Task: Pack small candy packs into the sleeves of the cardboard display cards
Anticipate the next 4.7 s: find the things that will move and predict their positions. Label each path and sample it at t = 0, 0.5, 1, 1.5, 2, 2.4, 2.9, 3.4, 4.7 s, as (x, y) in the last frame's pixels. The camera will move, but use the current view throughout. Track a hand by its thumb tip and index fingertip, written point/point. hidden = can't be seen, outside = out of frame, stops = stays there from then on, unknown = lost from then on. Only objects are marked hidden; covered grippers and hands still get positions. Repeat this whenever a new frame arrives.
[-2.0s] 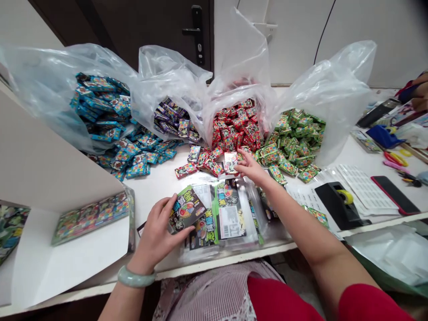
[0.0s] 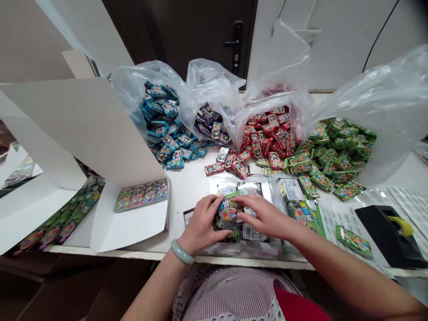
black and green display card sleeve: (229, 212) (212, 208) (204, 204) (225, 204) (216, 205) (203, 212) (194, 211) (228, 210) (232, 207)
purple candy pack: (223, 155) (220, 154) (221, 154) (247, 194) hidden hidden hidden hidden hidden
blue candy pack: hidden hidden hidden hidden hidden (199, 150) (207, 158) (253, 195) (248, 197)
left hand: (228, 231)/(223, 196) (213, 224)/(203, 191) (206, 218)/(195, 189) (221, 222)/(213, 190) (219, 220)/(207, 189) (208, 231)/(191, 196) (200, 226)/(184, 195) (227, 227)/(221, 194) (231, 226)/(222, 192)
right hand: (241, 212)/(234, 199) (217, 159)/(223, 150) (227, 148)/(226, 148) (231, 184)/(231, 184) (223, 190)/(215, 185) (197, 153)/(202, 150) (209, 161)/(210, 160) (245, 180)/(242, 179) (245, 185)/(243, 180)

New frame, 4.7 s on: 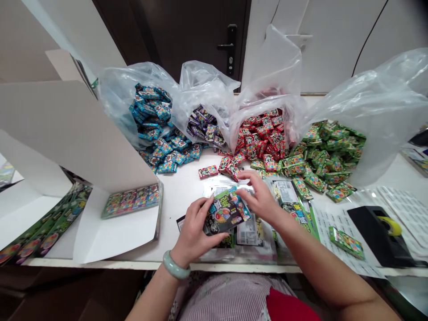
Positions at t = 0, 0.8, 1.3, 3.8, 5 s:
black and green display card sleeve: (226, 212) (240, 251) (245, 256) (251, 244) (240, 257)
blue candy pack: (242, 202) (236, 213) (239, 219) hidden hidden
sheet of round stickers: (342, 239) (342, 239) (342, 239) (351, 235) (345, 239)
left hand: (225, 233)/(215, 198) (228, 235)/(221, 214) (229, 225)/(230, 223) (235, 216)/(235, 210) (238, 228)/(231, 218)
right hand: (239, 190)/(237, 184) (250, 220)/(250, 212) (249, 225)/(251, 223) (347, 214)/(346, 218) (237, 221)/(238, 218)

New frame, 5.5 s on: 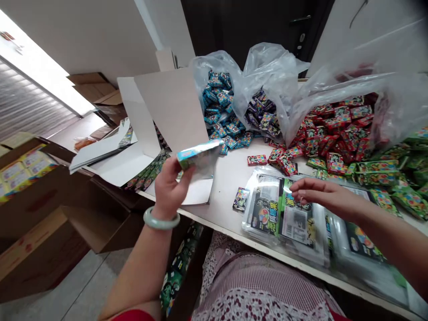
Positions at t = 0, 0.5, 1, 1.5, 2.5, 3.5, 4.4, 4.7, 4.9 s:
black and green display card sleeve: (201, 159) (191, 165) (195, 165) stops
black and green display card sleeve: (265, 207) (265, 207) (265, 207) (263, 196) (265, 175) (297, 200) (278, 227) (274, 214) (281, 208)
left hand: (194, 170)/(188, 158) (204, 174)/(206, 166) (265, 197)/(254, 192) (258, 186)/(252, 188) (256, 182)/(258, 167) (286, 217)/(279, 206) (274, 199)/(270, 195) (268, 193)/(264, 190) (279, 214)/(277, 205)
right hand: (297, 195)/(290, 193) (283, 222)/(279, 222) (292, 204)/(288, 204) (273, 177)/(269, 176) (274, 173)/(266, 173) (318, 214)/(317, 214) (296, 198)/(295, 200) (286, 223)/(294, 225) (296, 214)/(300, 218)

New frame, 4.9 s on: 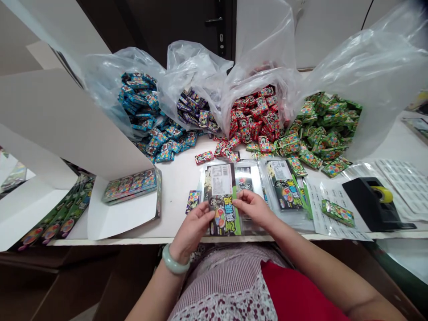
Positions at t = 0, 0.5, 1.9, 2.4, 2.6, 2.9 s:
black and green display card sleeve: (222, 200) (219, 207) (233, 232) (229, 236) stops
left hand: (217, 208)/(218, 199) (206, 199)/(205, 189) (218, 200)/(217, 197) (215, 199)/(213, 202) (211, 208)/(213, 206) (217, 208)/(218, 205)
right hand: (231, 201)/(238, 203) (232, 230)/(234, 227) (241, 196)/(240, 199) (229, 197)/(232, 199) (229, 204)/(231, 204) (237, 204)/(236, 206)

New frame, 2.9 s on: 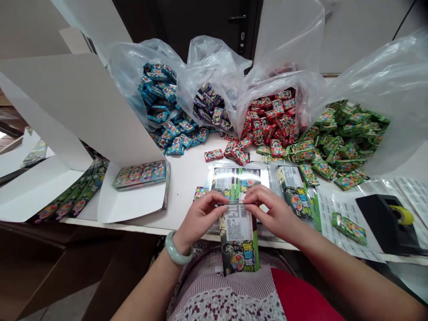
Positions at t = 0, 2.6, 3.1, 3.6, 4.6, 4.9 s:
black and green display card sleeve: (239, 237) hidden hidden hidden (242, 228) (244, 229)
sheet of round stickers: (346, 223) (340, 214) (340, 214) (358, 215) (333, 209) (344, 210)
right hand: (247, 206)/(247, 208) (327, 187)/(326, 187) (326, 190)/(325, 189) (340, 179)/(342, 181) (240, 189)/(242, 191) (236, 194)/(236, 187)

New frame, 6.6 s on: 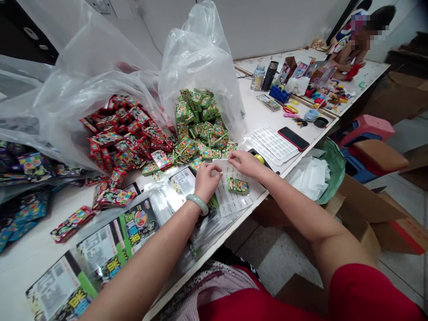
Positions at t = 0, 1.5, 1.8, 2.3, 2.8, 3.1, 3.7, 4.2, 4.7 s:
sheet of round stickers: (234, 187) (179, 211) (178, 215) (171, 206) (175, 215) (168, 216) (171, 231) (195, 225) (201, 209)
left hand: (222, 175)/(222, 173) (164, 186)/(160, 187) (162, 190)/(158, 193) (165, 200)/(161, 201) (167, 197)/(166, 194) (173, 202)/(172, 202) (174, 201)/(171, 202) (185, 194)/(183, 196) (191, 187)/(186, 189)
right hand: (230, 160)/(228, 162) (203, 176)/(205, 176) (203, 178)/(211, 187) (197, 188)/(202, 187) (198, 186)/(206, 189) (193, 196)/(197, 194) (192, 195)/(201, 197) (210, 185)/(212, 181) (233, 192)/(233, 179)

